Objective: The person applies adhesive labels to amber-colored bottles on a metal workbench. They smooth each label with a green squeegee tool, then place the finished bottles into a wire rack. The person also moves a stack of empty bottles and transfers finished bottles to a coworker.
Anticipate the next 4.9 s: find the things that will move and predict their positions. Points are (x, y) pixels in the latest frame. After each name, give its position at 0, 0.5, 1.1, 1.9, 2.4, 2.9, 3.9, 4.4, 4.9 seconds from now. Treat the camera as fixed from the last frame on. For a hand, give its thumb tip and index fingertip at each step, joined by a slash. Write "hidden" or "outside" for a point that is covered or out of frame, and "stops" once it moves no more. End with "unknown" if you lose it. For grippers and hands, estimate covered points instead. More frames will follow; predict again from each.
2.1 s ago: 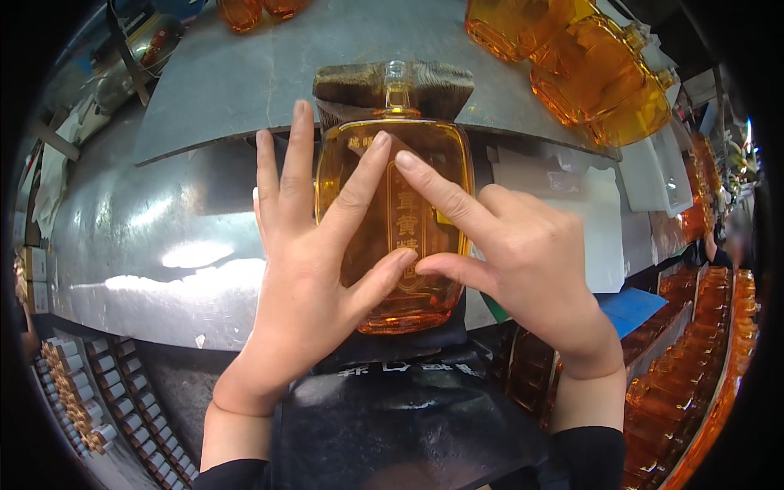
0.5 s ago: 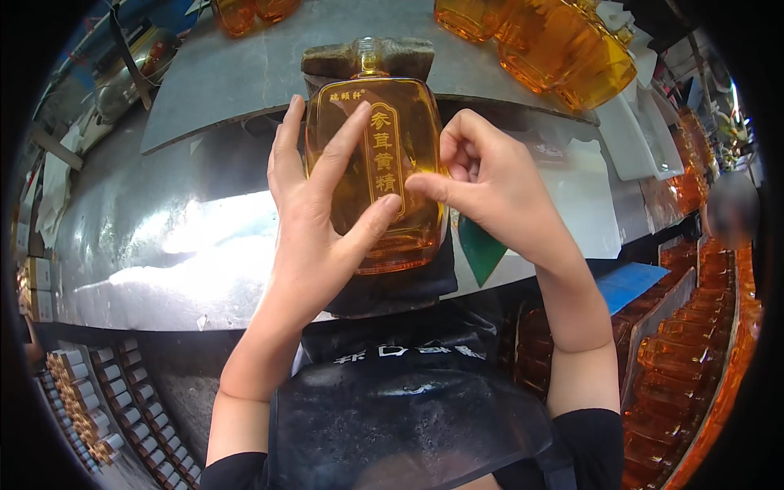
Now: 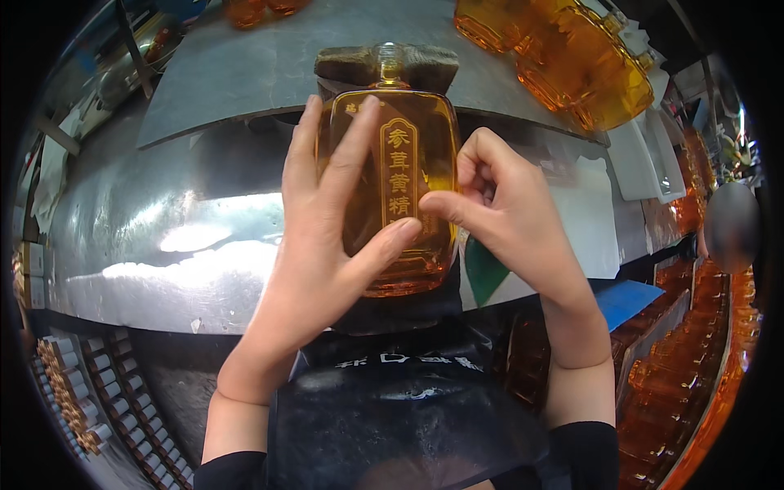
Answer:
green squeegee: (484, 272) (488, 250) (509, 264) (493, 250) (577, 126) (373, 231) (413, 289) (398, 237) hidden
left hand: (409, 230)/(376, 116) (401, 223)/(365, 101) (358, 196)/(343, 111) (377, 149)/(351, 97) (329, 130)/(325, 92) (254, 194)/(265, 158) (296, 215)/(301, 175) (287, 214)/(291, 174) (302, 267)/(301, 231)
right hand: (419, 210)/(474, 174) (425, 211)/(435, 126) (453, 198)/(454, 99) (434, 222)/(400, 119) (614, 48)/(538, 54) (409, 222)/(393, 207) (453, 249)/(434, 242) (440, 187)/(405, 172) (445, 129)/(426, 103)

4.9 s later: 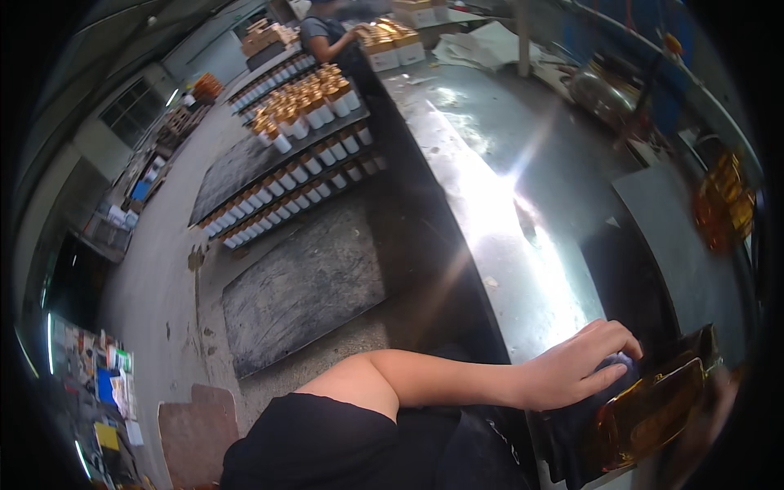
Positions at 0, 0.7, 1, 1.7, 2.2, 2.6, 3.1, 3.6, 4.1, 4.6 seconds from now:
amber glass bottle: (652, 414) (652, 414) (651, 388) (650, 372) hidden hidden hidden hidden hidden hidden
clear label with gold lettering: hidden hidden (603, 466) (603, 466) (603, 466) (603, 466) (603, 455) (607, 461) (606, 488) (620, 481)
left hand: (621, 368)/(632, 354) (613, 398)/(627, 384) (598, 377)/(615, 371) (724, 354)/(721, 343) unknown
right hand: (690, 400)/(701, 379) (672, 421)/(677, 410) (669, 417)/(681, 396) outside outside/(578, 487) unknown

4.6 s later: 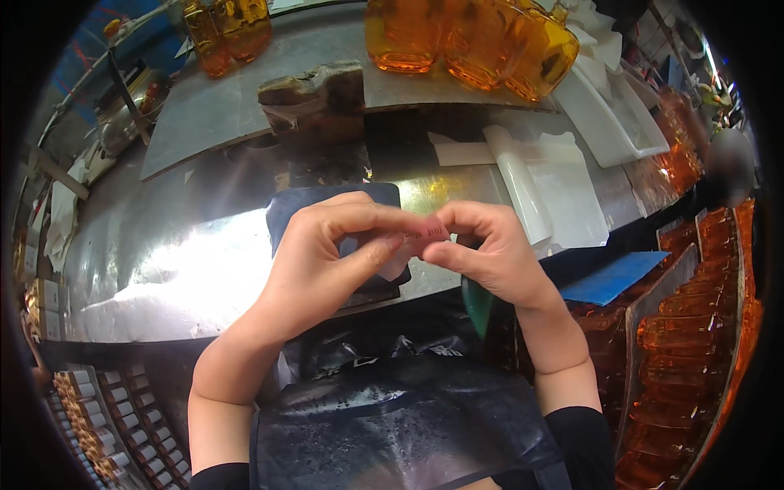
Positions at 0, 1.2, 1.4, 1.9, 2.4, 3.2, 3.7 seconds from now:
green squeegee: (478, 306) (509, 240) (503, 228) (499, 232) (494, 245) (490, 243) (527, 266)
clear label with gold lettering: (410, 245) (437, 209) (430, 204) (427, 212) (418, 234) (410, 230) (474, 232)
left hand: (406, 247)/(414, 212) (401, 235)/(405, 202) (393, 236)/(402, 207) (386, 257)/(394, 226) (378, 283)/(386, 249) (360, 283)/(385, 257) (381, 295)/(401, 276)
right hand: (427, 254)/(421, 233) (486, 162)/(488, 138) (479, 150)/(481, 130) (469, 151)/(471, 130) (462, 156)/(467, 134) (452, 153)/(455, 128) (499, 199)/(507, 152)

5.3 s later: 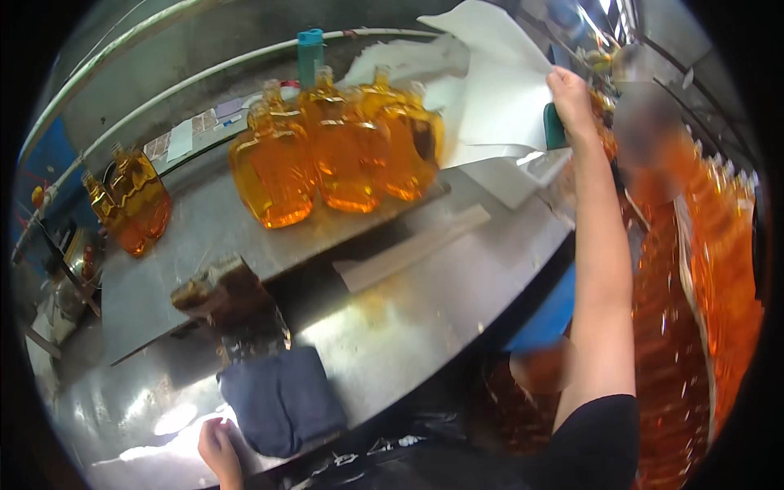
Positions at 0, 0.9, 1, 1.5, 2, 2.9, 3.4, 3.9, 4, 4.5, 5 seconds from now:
green squeegee: (555, 126) (429, 291) (416, 270) (432, 283) stops
white backing paper sheet: (496, 86) (423, 100) stops
left hand: (214, 429)/(216, 424) (196, 401)/(198, 392) (177, 370)/(183, 366) (394, 161)/(413, 162) (645, 108)/(645, 123) unknown
right hand: (542, 77)/(536, 81) (450, 250)/(444, 258) (428, 256)/(428, 257) (501, 371)/(492, 386) (591, 472)/(583, 473) unknown

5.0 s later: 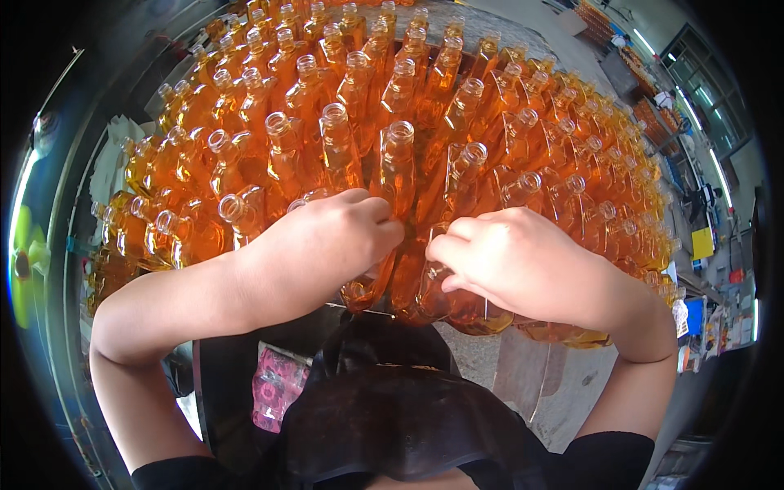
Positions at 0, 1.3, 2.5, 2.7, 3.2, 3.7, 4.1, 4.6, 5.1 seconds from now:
large plywood board: hidden (526, 347) (585, 325) (640, 296) (695, 145) (472, 30) (451, 59) (439, 103) (411, 93)
left hand: (362, 270)/(383, 242) (459, 363)/(447, 364) (602, 374)/(598, 364) (649, 374)/(658, 354) unknown
right hand: (467, 275)/(463, 262) (520, 397)/(539, 391) (534, 481)/(541, 474) (556, 467)/(568, 460) (681, 410)/(692, 402) (706, 300)/(713, 285) (693, 286)/(699, 271) (686, 300)/(701, 268) (512, 403)/(504, 391)

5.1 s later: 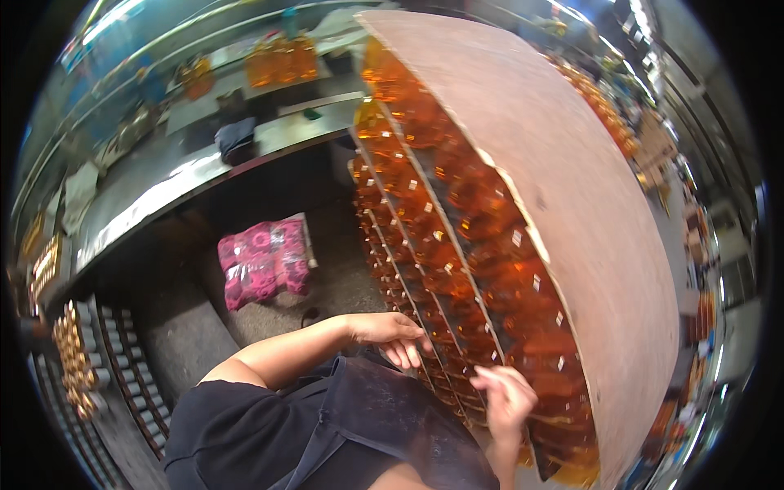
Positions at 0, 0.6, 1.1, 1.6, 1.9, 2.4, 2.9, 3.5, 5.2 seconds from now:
amber glass bottle: (260, 67) (260, 67) (260, 67) (260, 67) (260, 67) (259, 71) outside outside (470, 14)
stool with pink floral cushion: (266, 261) (272, 262) (268, 234) hidden hidden hidden hidden hidden hidden
amber glass bottle: (283, 64) (283, 64) (283, 64) (283, 64) (283, 64) (283, 63) outside (593, 166) (459, 13)
left hand: (421, 331)/(426, 343) (228, 276)/(233, 283) (214, 245)/(224, 249) (271, 227)/(273, 231) (238, 77)/(242, 76) (252, 63)/(247, 65) outside outside outside
right hand: (485, 382)/(481, 374) (326, 252)/(339, 260) (312, 189)/(308, 202) (301, 200)/(306, 210) (292, 62)/(291, 66) (278, 58)/(284, 57) outside (662, 190)/(649, 195) (308, 72)/(314, 73)

